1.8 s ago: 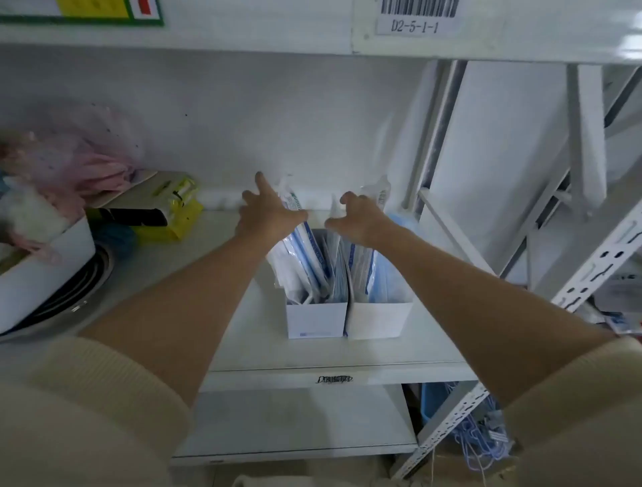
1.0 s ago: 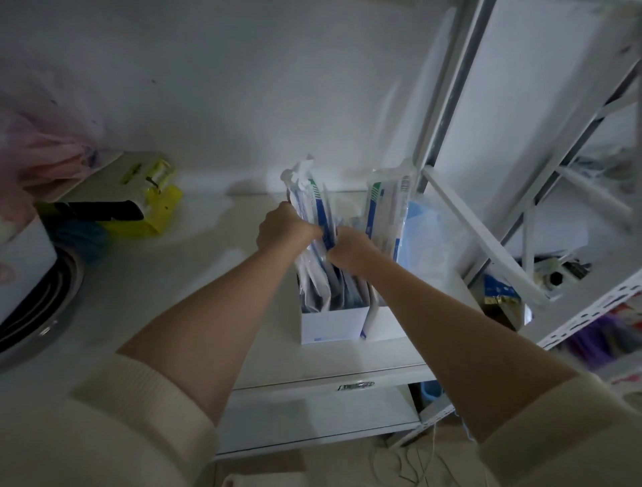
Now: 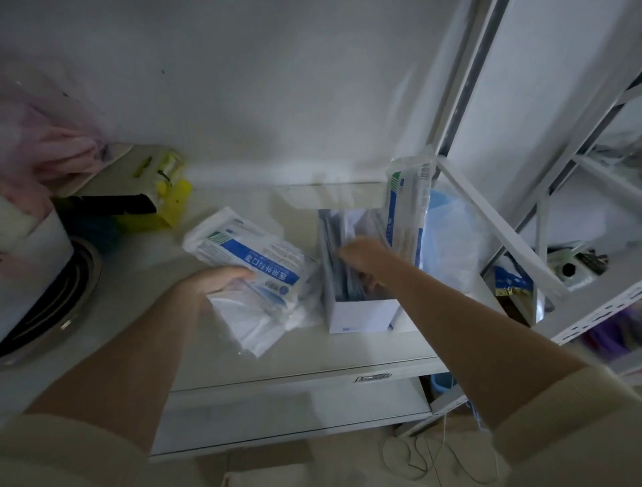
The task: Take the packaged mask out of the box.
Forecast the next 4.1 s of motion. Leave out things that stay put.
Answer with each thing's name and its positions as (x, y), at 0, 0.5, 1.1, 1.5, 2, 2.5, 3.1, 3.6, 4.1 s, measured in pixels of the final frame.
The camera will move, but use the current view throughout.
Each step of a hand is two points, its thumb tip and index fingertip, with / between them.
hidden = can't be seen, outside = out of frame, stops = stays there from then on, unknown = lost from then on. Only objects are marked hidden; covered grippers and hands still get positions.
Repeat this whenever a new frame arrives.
white printed surgical mask pack: (253, 261) (276, 254) (265, 244) (265, 244) hidden hidden hidden hidden hidden
white printed surgical mask pack: (409, 216) (409, 216) (409, 216) (409, 216) (409, 216) (409, 216) (468, 230) (524, 170) (397, 185)
clear bag of blue masks: (349, 261) (348, 253) (367, 203) (259, 221) (284, 269) (296, 241) stops
bunch of individually wrapped blue masks: (448, 239) (448, 239) (448, 239) (448, 239) (448, 239) (448, 239) (501, 259) (495, 168) (367, 204)
bunch of clear plastic wrappers: (256, 321) (281, 327) stops
left hand: (255, 280)/(250, 282) (277, 249)/(255, 232) (358, 187)/(340, 194) (271, 202)/(255, 198) (301, 213)/(272, 188) (450, 235)/(414, 196) (441, 284)/(421, 238) (447, 193)/(402, 174) (369, 180)/(362, 184)
right hand: (342, 249)/(346, 256) (337, 258)/(352, 254) (364, 204)/(364, 200) (313, 180)/(329, 176) (364, 200)/(365, 189) (455, 219)/(498, 204) (426, 227)/(450, 216) (487, 175)/(505, 149) (388, 178)/(384, 164)

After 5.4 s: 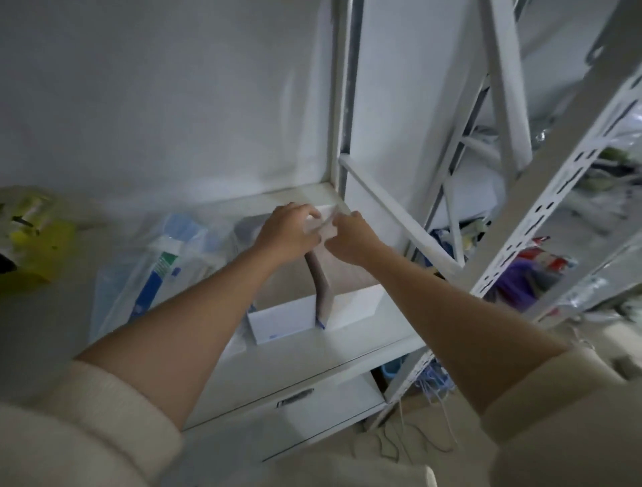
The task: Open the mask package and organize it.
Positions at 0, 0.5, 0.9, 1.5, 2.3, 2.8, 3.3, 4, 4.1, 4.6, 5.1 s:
clear pack of white masks: hidden (329, 255) (326, 243) (325, 240) (268, 201) (73, 271) (58, 299) (108, 307) (111, 309) (80, 329) (64, 336)
left hand: (318, 238)/(318, 216) (319, 253)/(319, 238) (319, 252)/(318, 236) (315, 231)/(309, 217) (267, 195)/(272, 188) (91, 251)/(88, 248) (83, 274)/(84, 272) (128, 291)/(119, 272) (128, 292)/(110, 275) (89, 346)/(71, 314) (99, 338)/(76, 318)
right hand: (332, 237)/(335, 218) (340, 261)/(333, 244) (332, 270)/(337, 265) (339, 236)/(340, 233) (288, 182)/(291, 186) (151, 213)/(155, 192) (138, 223)/(134, 215) (153, 256)/(153, 239) (152, 268)/(155, 246) (119, 276)/(114, 249) (115, 281)/(110, 264)

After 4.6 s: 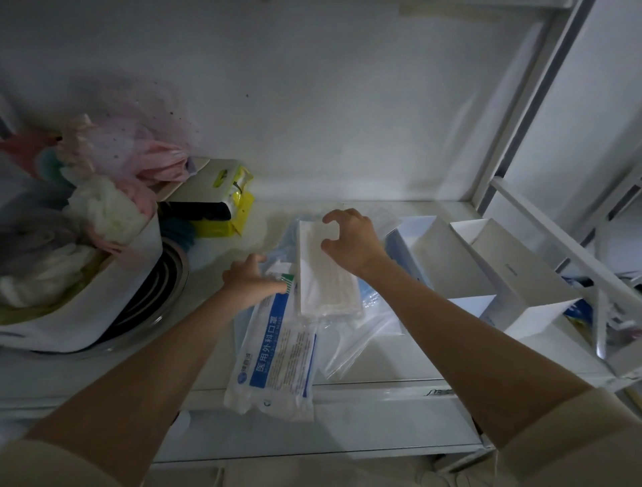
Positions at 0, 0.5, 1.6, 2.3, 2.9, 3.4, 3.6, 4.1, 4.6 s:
white printed surgical mask pack: hidden hidden hidden hidden hidden hidden hidden (352, 262) (339, 225)
white printed surgical mask pack: (276, 341) (276, 341) (263, 349) (263, 274) (328, 232) (428, 194) (453, 212) (424, 207) (375, 220)
clear pack of white masks: (328, 269) (328, 269) (328, 279) (358, 201) (374, 204) (389, 207) (389, 207) (344, 211) (295, 280)
left hand: (287, 289)/(266, 262) (294, 285)/(272, 266) (268, 280)/(265, 279) (240, 208)/(232, 206) (289, 198)/(289, 192) (378, 245)/(378, 233) (398, 302)/(392, 243) (325, 249)/(343, 225) (346, 214)/(343, 224)
right hand: (328, 240)/(323, 218) (330, 242)/(323, 229) (324, 328)/(304, 260) (357, 250)/(335, 231) (332, 235)/(327, 228) (429, 195)/(436, 191) (453, 209)/(464, 206) (425, 207)/(425, 201) (378, 218)/(374, 213)

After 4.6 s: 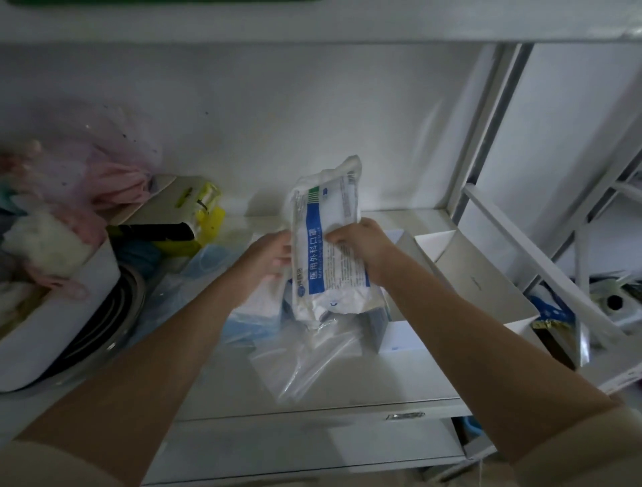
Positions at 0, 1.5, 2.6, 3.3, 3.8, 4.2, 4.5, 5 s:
white printed surgical mask pack: (293, 246) (261, 248) (254, 311) (268, 311) (283, 272) (276, 242) (272, 236) (272, 260)
white printed surgical mask pack: (328, 241) (288, 233) (245, 255) (264, 299) (280, 261) (273, 233) (268, 227) (268, 251)
blue mask pack with small label: hidden (319, 307) (329, 225) (268, 231) (287, 212) (278, 194) (270, 192) (273, 222)
left hand: (297, 236)/(299, 244) (263, 231)/(279, 231) (251, 254)/(237, 249) (255, 216)/(277, 229) (277, 224)/(281, 231) (258, 205)/(262, 207) (253, 213)/(258, 211) (254, 238)/(259, 240)
right hand: (328, 240)/(327, 234) (332, 223)/(332, 233) (343, 222)/(356, 221) (278, 240)/(293, 230) (292, 228)/(304, 219) (288, 214)/(287, 209) (284, 211)/(282, 203) (282, 243)/(281, 236)

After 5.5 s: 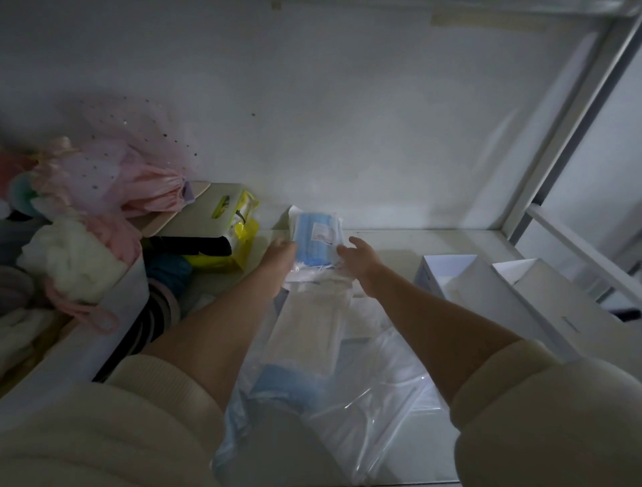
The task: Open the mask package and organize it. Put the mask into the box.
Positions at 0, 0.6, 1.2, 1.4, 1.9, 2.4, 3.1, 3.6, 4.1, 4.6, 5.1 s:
clear bag of blue masks: (287, 385) (287, 385) (287, 385) (285, 380) (387, 351) (494, 330) (475, 287) (474, 278) (505, 287) stops
clear pack of white masks: (306, 329) (306, 329) (310, 333) (305, 332) (389, 309) (508, 251) (491, 275) (453, 270) (469, 294) stops
bunch of individually wrapped blue masks: (233, 427) (233, 427) (233, 427) (233, 427) (233, 427) (233, 427) (233, 427) (233, 427) (233, 427) (233, 427) (199, 446)
bunch of clear plastic wrappers: (371, 402) (371, 402) (371, 402) (371, 402) (371, 402) (371, 402) (371, 402) (371, 402) (371, 402) (350, 395) (358, 394)
open bluish-white cardboard box: (480, 306) (480, 306) (480, 306) (480, 306) (480, 306) (480, 306) (502, 365) (495, 363) (505, 365) stops
left hand: (295, 247)/(298, 246) (299, 297)/(270, 294) (299, 316)/(263, 302) (295, 308)/(276, 309) (303, 286)/(295, 304) (484, 243)/(457, 246) (458, 323)/(454, 295) (455, 324)/(438, 285) (366, 307)/(366, 309) (261, 370)/(220, 330) (220, 367)/(201, 341)
right hand: (337, 247)/(348, 239) (339, 291)/(354, 294) (317, 315)/(320, 326) (304, 312)/(303, 325) (409, 290)/(408, 293) (515, 254)/(513, 259) (500, 292)/(500, 277) (460, 324)/(473, 308) (444, 311)/(419, 285) (359, 375)/(419, 338) (360, 401)/(408, 334)

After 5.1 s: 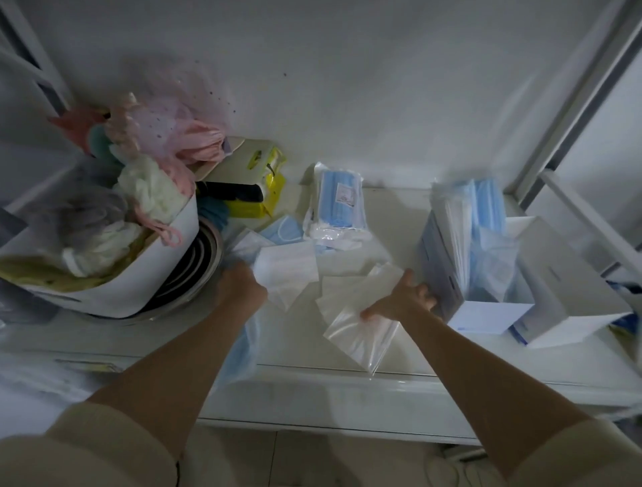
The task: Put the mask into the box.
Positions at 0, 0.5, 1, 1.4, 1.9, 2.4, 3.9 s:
clear pack of white masks: (454, 236) (454, 236) (454, 236) (454, 236) (474, 248) (495, 260) (393, 260)
bunch of individually wrapped blue masks: (239, 336) (324, 293) (377, 312) (387, 268) (521, 170) outside (516, 240)
bunch of clear plastic wrappers: (361, 316) (372, 311) (370, 349) (371, 313) (447, 222) hidden hidden
individually wrapped white masks: (281, 266) (281, 266) (281, 266) (281, 266) (281, 266) (281, 266) (259, 264)
left hand: (254, 285)/(239, 267) (317, 257)/(304, 244) (367, 322)/(335, 276) (381, 268)/(365, 246) (408, 166)/(424, 178) (500, 220)/(487, 226) (301, 256)/(296, 243)
right hand: (362, 318)/(407, 273) (373, 295)/(421, 270) (368, 291)/(401, 275) (380, 255)/(388, 238) (462, 192)/(477, 190) outside (395, 204)/(383, 191)

